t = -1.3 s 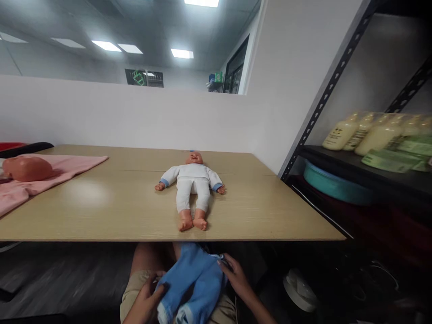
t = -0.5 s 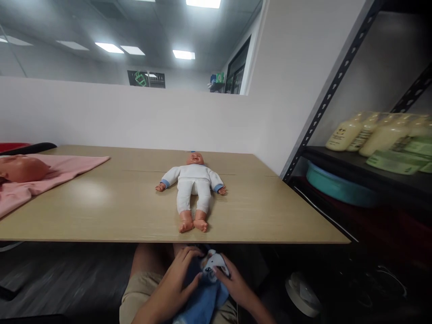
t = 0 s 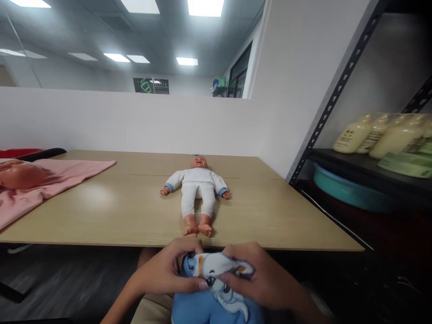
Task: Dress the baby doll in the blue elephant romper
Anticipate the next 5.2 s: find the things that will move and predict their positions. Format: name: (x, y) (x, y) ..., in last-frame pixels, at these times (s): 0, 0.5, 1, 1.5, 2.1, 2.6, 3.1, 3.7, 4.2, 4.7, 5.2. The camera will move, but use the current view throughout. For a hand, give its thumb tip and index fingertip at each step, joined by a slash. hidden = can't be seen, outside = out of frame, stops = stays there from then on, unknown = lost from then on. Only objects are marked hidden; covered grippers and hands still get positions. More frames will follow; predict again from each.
blue elephant romper: (216, 299) (229, 263) (209, 228) (203, 202) (202, 194) (202, 195) (200, 209) (202, 222) (201, 207) (192, 213) (196, 201)
left hand: (206, 287)/(197, 265) (213, 242)/(210, 229) (200, 210)/(201, 201) (196, 187)/(198, 186) (197, 184)/(199, 193) (191, 192)/(202, 192) (194, 196)/(192, 197) (191, 205)/(190, 200) (190, 193)/(188, 191) (187, 208)/(189, 211) (182, 196)/(183, 199)
right hand: (219, 273)/(221, 267) (220, 217)/(223, 216) (218, 217)/(207, 202) (201, 192)/(194, 186) (205, 190)/(194, 191) (204, 188)/(193, 193) (198, 194)/(199, 194) (200, 208)/(200, 210) (197, 195)/(199, 197) unknown

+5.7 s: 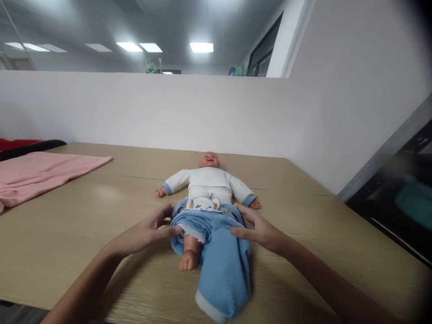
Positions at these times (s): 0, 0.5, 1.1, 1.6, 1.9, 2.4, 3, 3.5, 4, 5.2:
blue elephant romper: (216, 243) (223, 245) (221, 233) (222, 243) (226, 239) (224, 237) (218, 233) (221, 252) (222, 260) (217, 240)
left hand: (184, 223)/(189, 210) (225, 228)/(217, 210) (225, 212)/(230, 207) (222, 239)/(224, 239) (219, 234)/(237, 228) (218, 243)/(221, 242) (224, 232)/(223, 232) (227, 240)/(230, 230) (226, 249)/(231, 230) (224, 243)/(232, 226)
right hand: (228, 230)/(218, 210) (235, 214)/(228, 208) (239, 222)/(228, 226) (237, 263)/(238, 258) (240, 233)/(227, 238) (259, 261)/(234, 254) (240, 239)/(224, 220) (235, 251)/(236, 237) (248, 261)/(246, 257) (242, 243)/(239, 236)

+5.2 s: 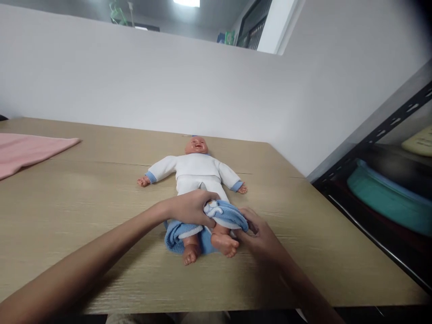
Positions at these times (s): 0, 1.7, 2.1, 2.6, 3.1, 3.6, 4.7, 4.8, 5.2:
blue elephant romper: (207, 225) (212, 214) (205, 213) (198, 215) (199, 217) (200, 214) (199, 203) (199, 203) (200, 207)
left hand: (213, 228)/(221, 212) (185, 215)/(187, 207) (180, 200)/(182, 194) (172, 202)/(169, 196) (171, 211)/(176, 203) (177, 190)/(176, 192) (188, 167)/(183, 171) (188, 169)/(181, 174) (178, 182)/(179, 185)

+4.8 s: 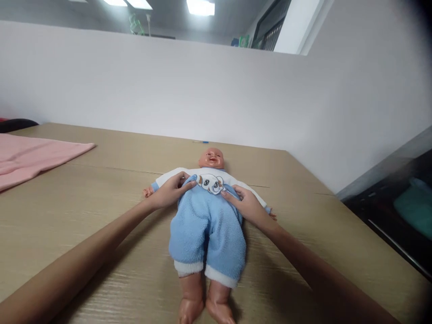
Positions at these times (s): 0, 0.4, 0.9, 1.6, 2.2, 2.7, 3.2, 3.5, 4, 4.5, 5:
blue elephant romper: (208, 221) (209, 226) (212, 228) (206, 234) (208, 233) (207, 231) (207, 231) (208, 231) (208, 233) (210, 231) (207, 227)
baby doll in white outfit: (209, 195) (209, 195) (212, 199) (209, 205) (210, 203) (209, 201) (209, 202) (211, 203) (211, 203) (211, 203) (216, 202)
left hand: (197, 181)/(190, 186) (186, 196)/(186, 198) unknown
right hand: (220, 191)/(223, 193) (235, 197)/(229, 194) (237, 204)/(232, 200) (237, 204)/(235, 199) (232, 203)/(236, 212) (236, 195)/(228, 194) (236, 198)/(239, 203) (244, 195)/(241, 195) (241, 197)/(242, 200) (236, 183)/(241, 178) (174, 181)/(170, 179)

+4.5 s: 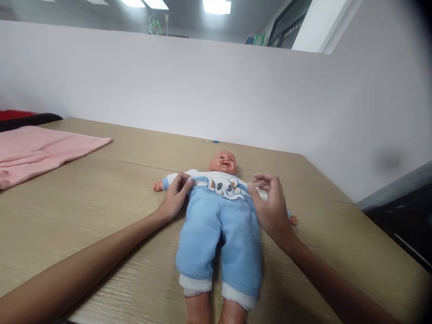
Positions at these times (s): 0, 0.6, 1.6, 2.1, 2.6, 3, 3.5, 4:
blue elephant romper: (221, 229) (218, 224) (216, 223) (214, 218) (218, 218) (217, 222) stops
left hand: (192, 178)/(190, 183) (192, 180)/(193, 182) (189, 169)/(186, 174) (202, 168)/(198, 169) (209, 169)/(206, 170) (201, 179)/(202, 178) (189, 196)/(193, 194) unknown
right hand: (249, 183)/(254, 178) (185, 177)/(181, 176) (204, 171)/(208, 173) (213, 166)/(219, 171) (216, 166)/(221, 170) (227, 175)/(234, 181) (258, 209)/(261, 194) (271, 222)/(269, 200)

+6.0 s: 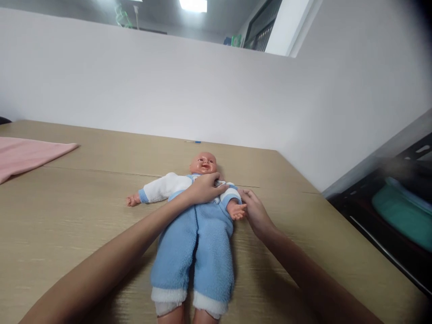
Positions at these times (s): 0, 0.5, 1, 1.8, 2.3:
left hand: (229, 185)/(222, 185) (221, 179)/(218, 173) (212, 178)/(213, 172) (217, 180)/(216, 174) (231, 200)/(222, 200)

